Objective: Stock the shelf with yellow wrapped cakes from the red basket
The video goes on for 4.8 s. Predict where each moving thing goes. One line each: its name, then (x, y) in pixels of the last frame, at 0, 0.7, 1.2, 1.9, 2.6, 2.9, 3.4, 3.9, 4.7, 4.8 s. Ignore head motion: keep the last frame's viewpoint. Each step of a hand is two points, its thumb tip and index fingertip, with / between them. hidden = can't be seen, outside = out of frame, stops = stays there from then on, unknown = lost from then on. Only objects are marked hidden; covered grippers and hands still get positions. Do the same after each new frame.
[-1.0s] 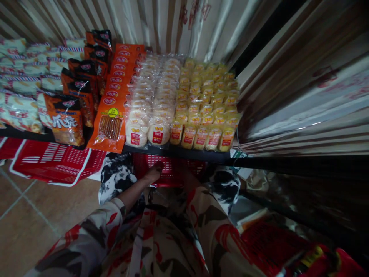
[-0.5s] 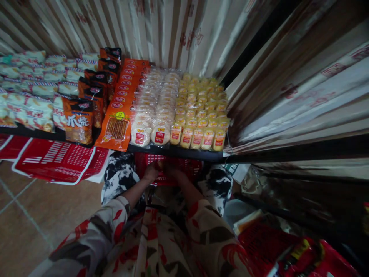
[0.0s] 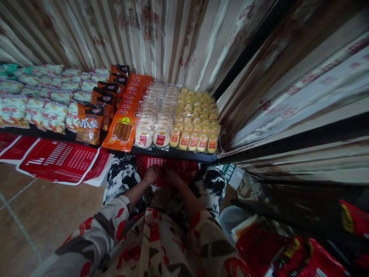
yellow wrapped cake with red label: (161, 170) (163, 170) (165, 170) (170, 164) (175, 145) (175, 143) stops
left hand: (158, 173)/(159, 168) (159, 173)/(159, 172) (162, 177)/(162, 172) (165, 172)/(167, 163) (171, 153)/(171, 144) (172, 150)/(171, 141) (173, 151)/(175, 144) (173, 149)/(176, 140) stops
right hand: (162, 175)/(162, 169) (169, 170)/(167, 163) (171, 170)/(172, 162) (171, 172)/(170, 165) (179, 154)/(179, 149) (179, 152)/(179, 147) (180, 151)/(179, 147) (197, 145)/(202, 136) (192, 141)/(202, 131) (192, 141)/(201, 131)

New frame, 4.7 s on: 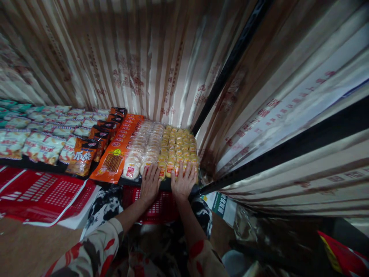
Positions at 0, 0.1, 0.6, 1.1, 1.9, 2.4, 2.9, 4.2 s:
left hand: (159, 179)/(160, 168) (159, 179)/(160, 169) (164, 172)/(166, 163) (164, 173)/(164, 161) (167, 174)/(167, 163) stops
right hand: (174, 171)/(182, 163) (174, 171)/(181, 162) (174, 171)/(182, 163) (174, 172)/(182, 163) (166, 142)/(169, 137) (165, 143)/(169, 137) (164, 143)/(166, 137) (181, 136)/(185, 132)

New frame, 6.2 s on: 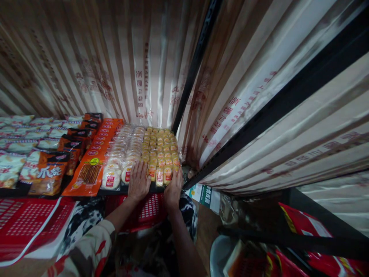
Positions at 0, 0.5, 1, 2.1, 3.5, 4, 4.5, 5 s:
right hand: (173, 183)/(175, 169) (173, 178)/(177, 168) (174, 172)/(179, 164) (172, 168)/(179, 160) (170, 160)/(177, 153) (172, 159)/(180, 153) (172, 159)/(177, 153) (170, 157)/(175, 152)

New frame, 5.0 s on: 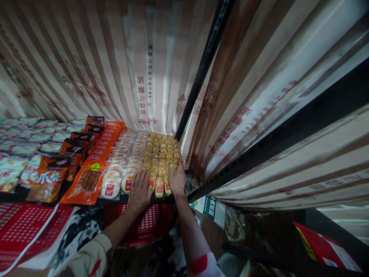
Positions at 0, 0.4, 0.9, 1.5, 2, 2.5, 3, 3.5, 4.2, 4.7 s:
left hand: (150, 186)/(150, 173) (150, 186)/(150, 173) (150, 186)/(150, 173) (150, 187)/(149, 173) (144, 206)/(146, 191) (145, 205)/(147, 191) (146, 198)/(149, 187) (146, 199)/(147, 188) (158, 198)/(159, 189) (159, 193)/(160, 188)
right hand: (173, 166)/(178, 160) (174, 160)/(180, 154) (176, 159)/(179, 154) (177, 175)/(182, 165) (174, 181)/(180, 171) stops

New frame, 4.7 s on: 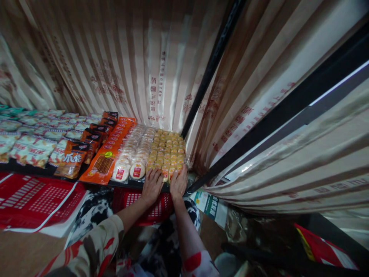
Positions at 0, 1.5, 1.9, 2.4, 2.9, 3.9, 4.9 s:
left hand: (163, 181)/(164, 177) (166, 182)/(168, 179) (166, 182)/(167, 180) (164, 183)/(168, 178) (166, 185)/(173, 176) stops
right hand: (177, 171)/(184, 165) (177, 174)/(184, 165) (172, 179)/(182, 163) (171, 176)/(182, 164) (172, 175)/(184, 165) (179, 169)/(183, 164) (174, 168)/(183, 162)

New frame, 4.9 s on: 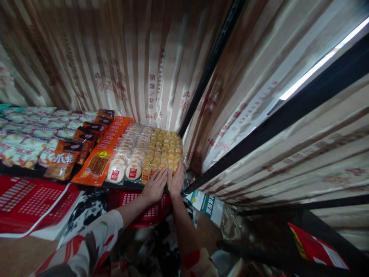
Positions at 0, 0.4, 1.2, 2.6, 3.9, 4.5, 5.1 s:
left hand: (164, 186)/(169, 175) (163, 186)/(169, 177) (161, 194)/(164, 183) (149, 189)/(153, 176) stops

